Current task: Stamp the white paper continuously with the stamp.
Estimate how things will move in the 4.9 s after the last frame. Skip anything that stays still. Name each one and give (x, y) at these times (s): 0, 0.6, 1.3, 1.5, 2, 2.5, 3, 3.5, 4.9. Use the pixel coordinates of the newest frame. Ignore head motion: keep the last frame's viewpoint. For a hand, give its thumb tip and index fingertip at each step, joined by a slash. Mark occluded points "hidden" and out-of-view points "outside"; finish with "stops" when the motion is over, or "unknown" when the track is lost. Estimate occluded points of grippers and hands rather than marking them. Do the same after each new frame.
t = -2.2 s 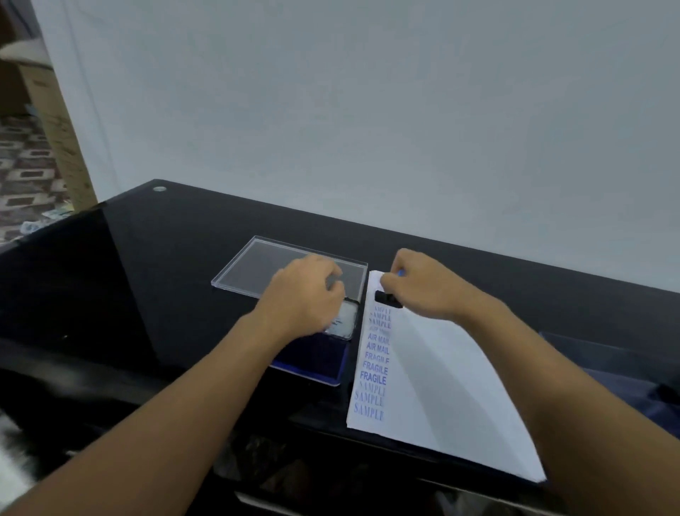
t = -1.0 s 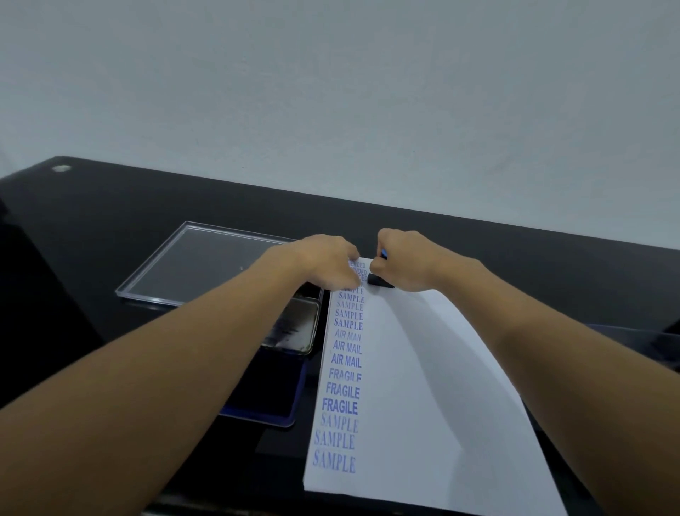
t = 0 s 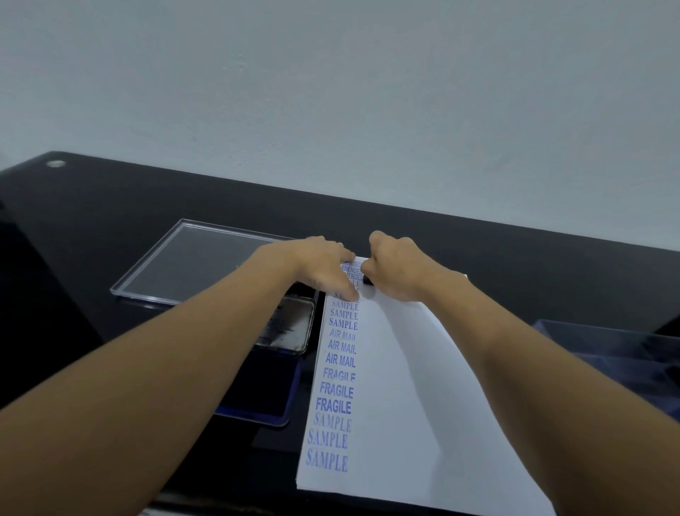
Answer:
black rubber stamp with blue handle: (368, 279) (367, 280) (365, 281) (365, 280) (365, 280) (364, 280) (364, 280) (364, 281) (409, 244)
right hand: (370, 263)/(379, 263) (371, 263)/(380, 263) (366, 263)/(373, 264) (370, 261)/(379, 262) (369, 262)/(377, 264) (370, 262)/(378, 263) (369, 260)/(378, 263) (368, 261)/(376, 264) (417, 225)/(428, 234)

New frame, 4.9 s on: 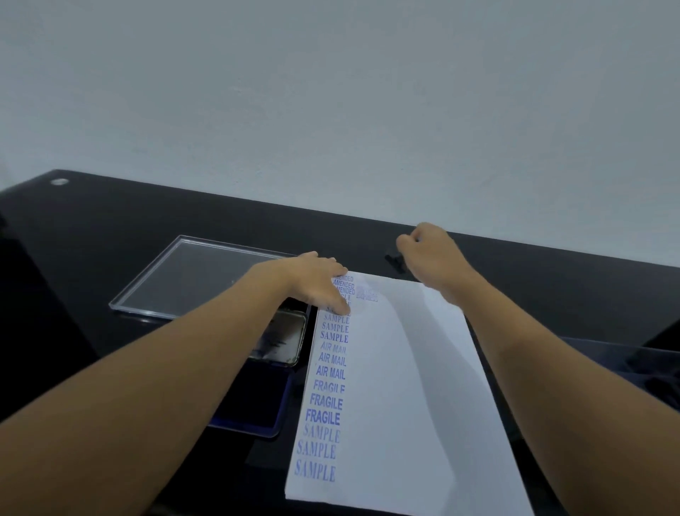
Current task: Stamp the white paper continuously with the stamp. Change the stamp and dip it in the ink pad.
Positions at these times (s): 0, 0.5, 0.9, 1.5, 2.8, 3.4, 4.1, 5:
black rubber stamp with blue handle: (397, 260) (431, 278) (455, 292) (475, 336) (588, 370) (596, 416) stops
left hand: (347, 306)/(343, 264) (318, 259)/(319, 231) (304, 272)/(307, 243) (295, 314)/(300, 273) (560, 383)/(547, 352) (604, 378)/(585, 333) outside/(639, 362) (582, 342)/(558, 299)
right hand: (405, 241)/(415, 250) (440, 255)/(440, 262) (465, 288)/(467, 288) (493, 335)/(490, 328) (582, 369)/(595, 369) outside/(672, 369) outside/(677, 402) (674, 318)/outside

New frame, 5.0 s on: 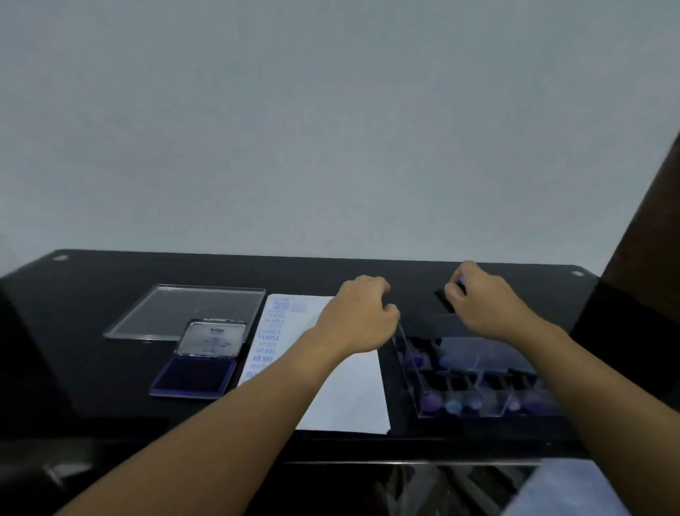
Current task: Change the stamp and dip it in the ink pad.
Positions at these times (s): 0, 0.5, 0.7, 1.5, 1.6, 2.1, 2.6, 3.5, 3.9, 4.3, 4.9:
black rubber stamp with blue handle: (450, 294) (302, 309) (262, 314) (180, 346) (171, 349) (149, 345) hidden hidden hidden hidden hidden
left hand: (390, 302)/(387, 282) (246, 302)/(249, 285) (208, 308)/(212, 289) (142, 355)/(148, 333) (141, 357)/(147, 335) (136, 365)/(143, 343) stops
right hand: (447, 282)/(456, 291) (308, 286)/(317, 298) (277, 291)/(282, 296) (200, 325)/(209, 333) (190, 333)/(197, 340) (162, 340)/(173, 346) (160, 349)/(173, 351) stops

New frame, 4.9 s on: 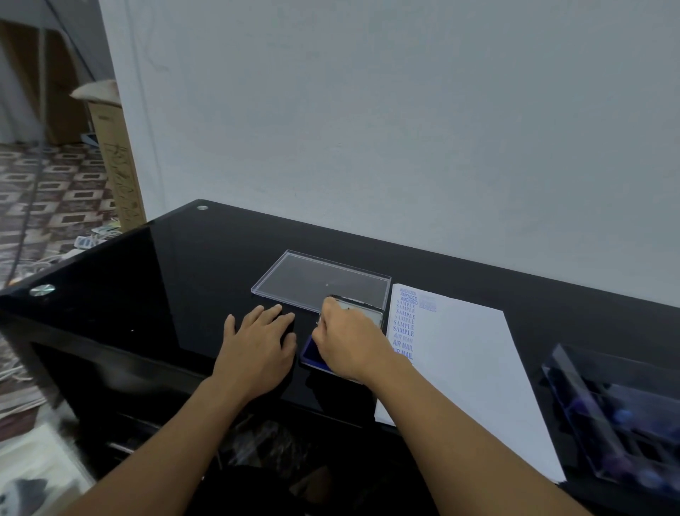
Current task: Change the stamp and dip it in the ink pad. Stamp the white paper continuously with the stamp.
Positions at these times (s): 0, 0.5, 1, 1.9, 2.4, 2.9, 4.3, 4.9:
black rubber stamp with blue handle: hidden (402, 299) (440, 291) (428, 304) (422, 308) (422, 308) (421, 308) (460, 270)
left hand: (290, 329)/(291, 308) (332, 306)/(333, 290) (393, 281)/(386, 286) (397, 302)/(393, 292) (398, 306)/(390, 300) (398, 308)/(392, 301) (399, 309)/(394, 294) (394, 272)/(391, 254)
right hand: (317, 320)/(326, 324) (404, 286)/(408, 293) (439, 276)/(443, 283) (426, 289)/(432, 296) (425, 293)/(433, 298) (427, 294)/(433, 298) (425, 292)/(433, 298) (465, 262)/(467, 266)

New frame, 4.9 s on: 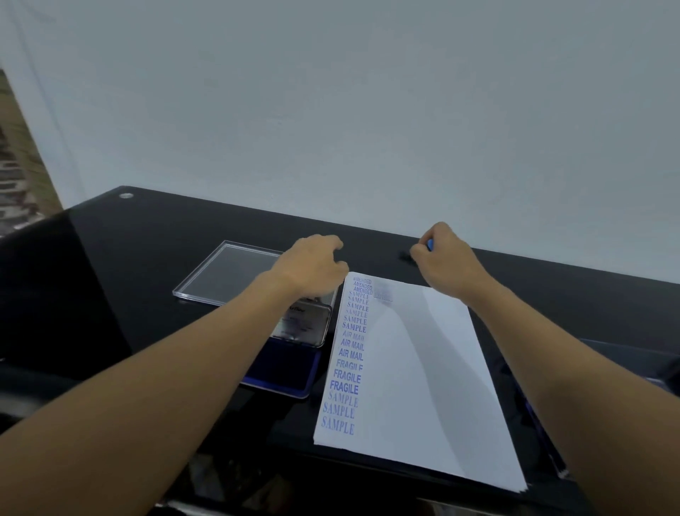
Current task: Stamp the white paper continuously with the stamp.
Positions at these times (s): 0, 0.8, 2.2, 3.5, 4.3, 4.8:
black rubber stamp with blue handle: (414, 253) (390, 275) (261, 335) hidden hidden hidden
left hand: (341, 260)/(339, 239) (256, 297)/(253, 278) (215, 345)/(223, 327) stops
right hand: (418, 245)/(422, 248) (400, 263)/(398, 265) (254, 323)/(269, 335) (250, 324)/(260, 335) stops

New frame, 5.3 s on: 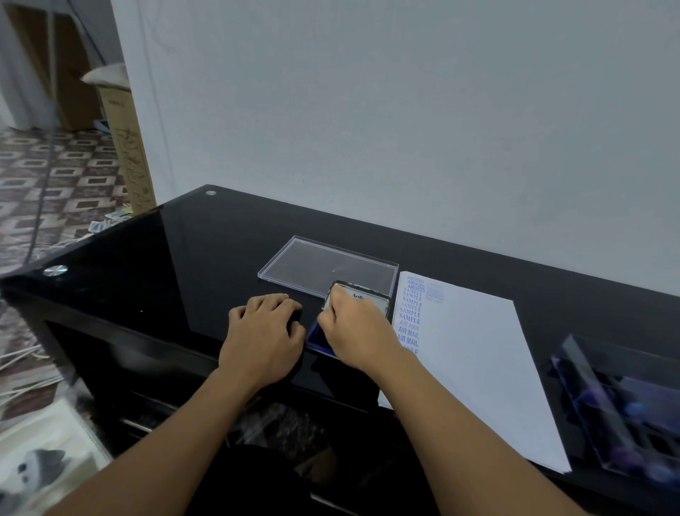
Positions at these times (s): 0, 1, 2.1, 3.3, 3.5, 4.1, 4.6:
black rubber stamp with blue handle: hidden hidden (459, 289) (433, 296) (430, 298) stops
left hand: (297, 318)/(300, 303) (297, 317)/(299, 303) (401, 263)/(402, 256) (407, 298)/(406, 279) (405, 300)/(398, 288) (409, 308)/(402, 286) (409, 308)/(401, 285)
right hand: (328, 306)/(337, 314) (328, 304)/(335, 314) (462, 272)/(464, 284) (432, 280)/(438, 290) (432, 281)/(442, 292) (431, 279)/(437, 287) (432, 279)/(437, 286)

